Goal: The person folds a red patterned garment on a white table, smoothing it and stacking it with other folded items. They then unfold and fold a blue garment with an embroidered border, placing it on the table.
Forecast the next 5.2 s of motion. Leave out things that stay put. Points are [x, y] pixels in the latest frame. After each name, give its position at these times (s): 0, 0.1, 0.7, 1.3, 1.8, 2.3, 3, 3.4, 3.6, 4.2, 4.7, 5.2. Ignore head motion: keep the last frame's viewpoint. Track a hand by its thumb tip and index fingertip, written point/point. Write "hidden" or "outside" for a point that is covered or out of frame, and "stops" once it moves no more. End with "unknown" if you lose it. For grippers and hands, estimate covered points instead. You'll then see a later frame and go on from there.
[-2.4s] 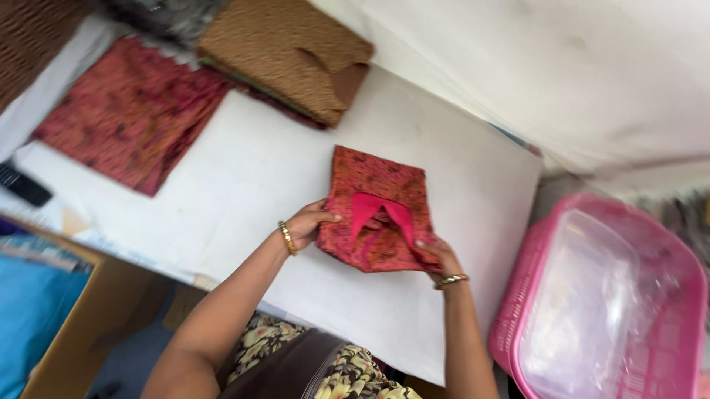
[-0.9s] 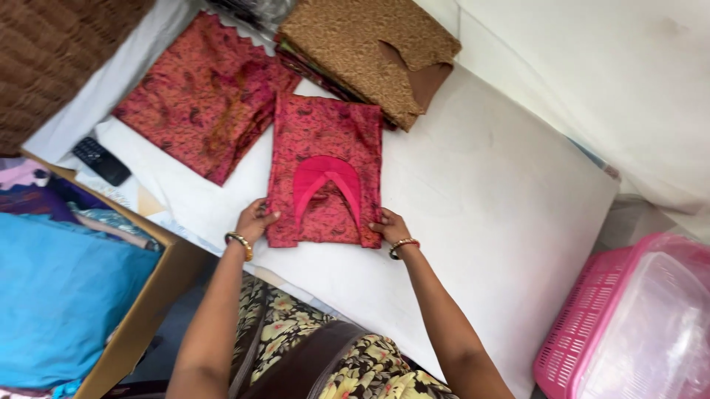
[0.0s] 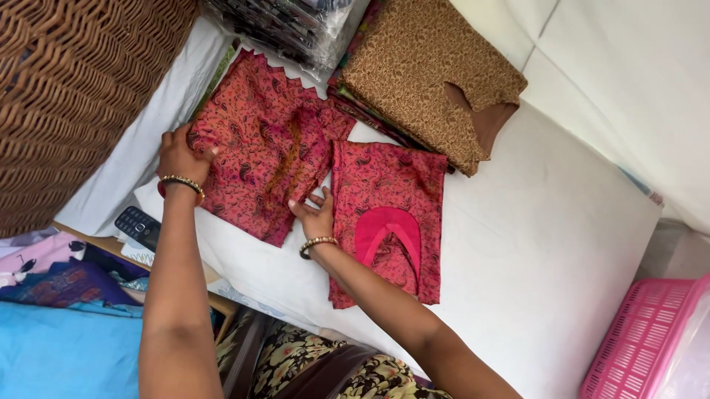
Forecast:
red patterned folded cloth: [266, 146] [270, 145] [268, 204] [409, 187] [369, 221] [374, 233] [379, 217] [364, 223] [321, 187] [284, 152] [278, 145] [281, 146]
left hand: [218, 150]/[186, 125] [221, 147]/[192, 127] [227, 209]/[227, 193] [372, 230]/[374, 191] [339, 260]/[332, 240] [345, 211]/[335, 197] [353, 221]/[340, 206] [332, 219]/[327, 197] [287, 187]/[284, 154] [228, 146]/[203, 117] [248, 135]/[237, 119] [244, 127]/[232, 130]
right hand: [291, 201]/[324, 187] [289, 194]/[321, 182] [336, 216]/[333, 202] [511, 232]/[508, 205] [420, 258]/[421, 252] [431, 222]/[444, 216] [422, 227]/[423, 220] [404, 242]/[403, 218] [370, 219]/[372, 192] [322, 189]/[343, 172] [349, 152]/[366, 129] [326, 160]/[354, 148]

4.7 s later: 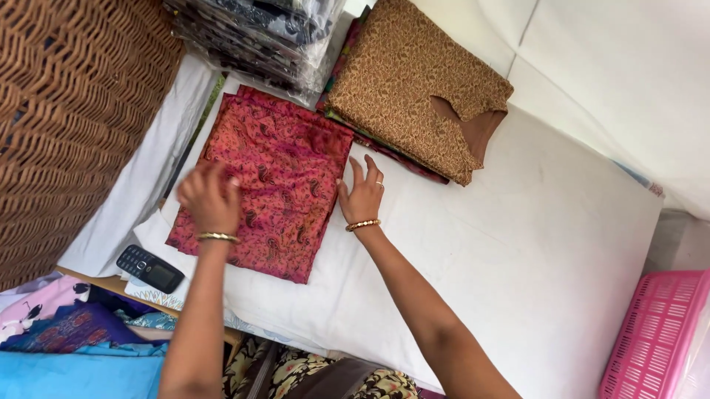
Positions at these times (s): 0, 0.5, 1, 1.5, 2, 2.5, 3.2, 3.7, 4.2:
red patterned folded cloth: [266, 183] [270, 182] [251, 191] stops
plain blue garment: [78, 377] [78, 377] [78, 377] [78, 377] [78, 377] [78, 377] [147, 382] outside outside
left hand: [235, 177]/[222, 163] [231, 168]/[219, 171] [202, 198]/[202, 176] [277, 170]/[269, 139] [134, 256]/[126, 238] outside [129, 377]/[124, 377] outside outside
right hand: [338, 182]/[352, 157] [316, 192]/[344, 174] [284, 236]/[293, 220] [295, 226]/[298, 191] [353, 255]/[359, 225] [390, 324]/[397, 296] [426, 351]/[433, 325] [437, 349]/[443, 326] [434, 363]/[441, 336]

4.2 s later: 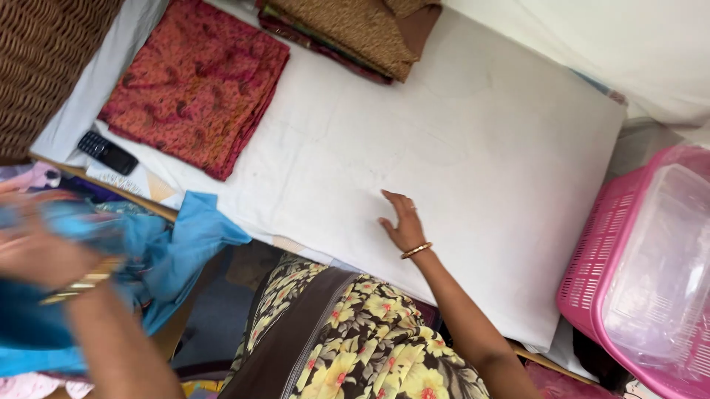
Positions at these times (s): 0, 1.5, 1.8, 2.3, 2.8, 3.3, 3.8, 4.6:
blue garment with embroidered border: [61, 272] [495, 186] [474, 195] [464, 186] [456, 182] [463, 181] [461, 176] [551, 191]
left hand: [22, 190]/[42, 202] [428, 139]/[444, 138] [386, 174]/[363, 160] [350, 121]/[338, 89] [379, 240]/[404, 234] [418, 219]/[413, 213] [411, 219]/[417, 217] [424, 142]/[444, 128]
right hand: [380, 220]/[383, 191] [462, 271]/[481, 221] [459, 258]/[467, 242] [433, 264]/[439, 243] [430, 258]/[434, 242] [424, 228]/[421, 226] [416, 233]/[415, 221] outside

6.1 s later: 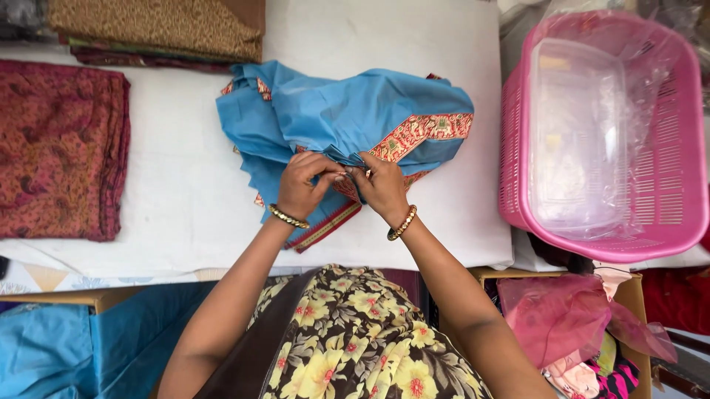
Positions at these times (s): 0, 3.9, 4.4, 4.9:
blue garment with embroidered border: [344, 133] [281, 169] [254, 166] [253, 145]
left hand: [341, 175]/[338, 171] [24, 190]/[23, 194] unknown
right hand: [350, 168]/[353, 162] [514, 214]/[509, 211] [512, 90]/[518, 92] [484, 122]/[501, 114]

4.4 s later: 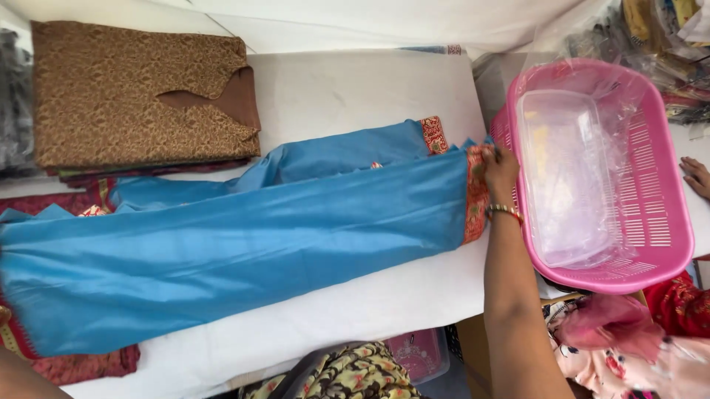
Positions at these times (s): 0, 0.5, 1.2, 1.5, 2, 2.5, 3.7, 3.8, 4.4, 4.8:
blue garment with embroidered border: [244, 244] [241, 226] [312, 225] [375, 214] [248, 229] [172, 143] [237, 250] [238, 247] [212, 256] [220, 245]
right hand: [485, 150]/[490, 150] [463, 184]/[477, 175] [530, 194]/[516, 172] [673, 211]/[626, 167] [609, 102]/[606, 87] [495, 146]/[504, 136] [400, 182]/[384, 157] [403, 176]/[388, 158] [397, 148]/[393, 145] [261, 274]/[252, 247]

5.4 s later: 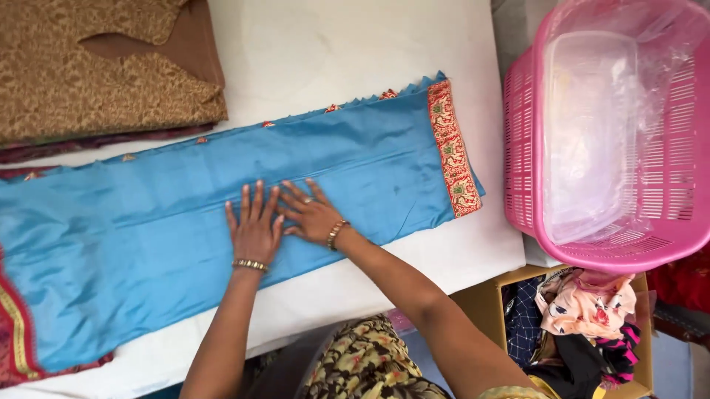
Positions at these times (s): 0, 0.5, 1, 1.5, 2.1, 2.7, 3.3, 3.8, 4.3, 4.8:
blue garment with embroidered border: [244, 216] [244, 216] [230, 205] [204, 227] [189, 233] [182, 237] [181, 225] [175, 219] [183, 220] [178, 232]
left hand: [281, 218]/[272, 188] [141, 199]/[94, 177] [309, 251]/[294, 227] [297, 202]/[311, 192] [322, 216]/[289, 181] [300, 207]/[309, 188] [314, 188]/[269, 151] [264, 218]/[221, 182] [48, 336]/[13, 359] [48, 324]/[27, 331]
right hand: [284, 234]/[273, 205] [422, 130]/[438, 91] [453, 182]/[463, 168] [335, 231]/[324, 219] [355, 168]/[378, 122] [337, 225]/[343, 192] [310, 262]/[310, 222] [307, 262]/[303, 223] [284, 266]/[285, 232] [340, 215]/[346, 186]

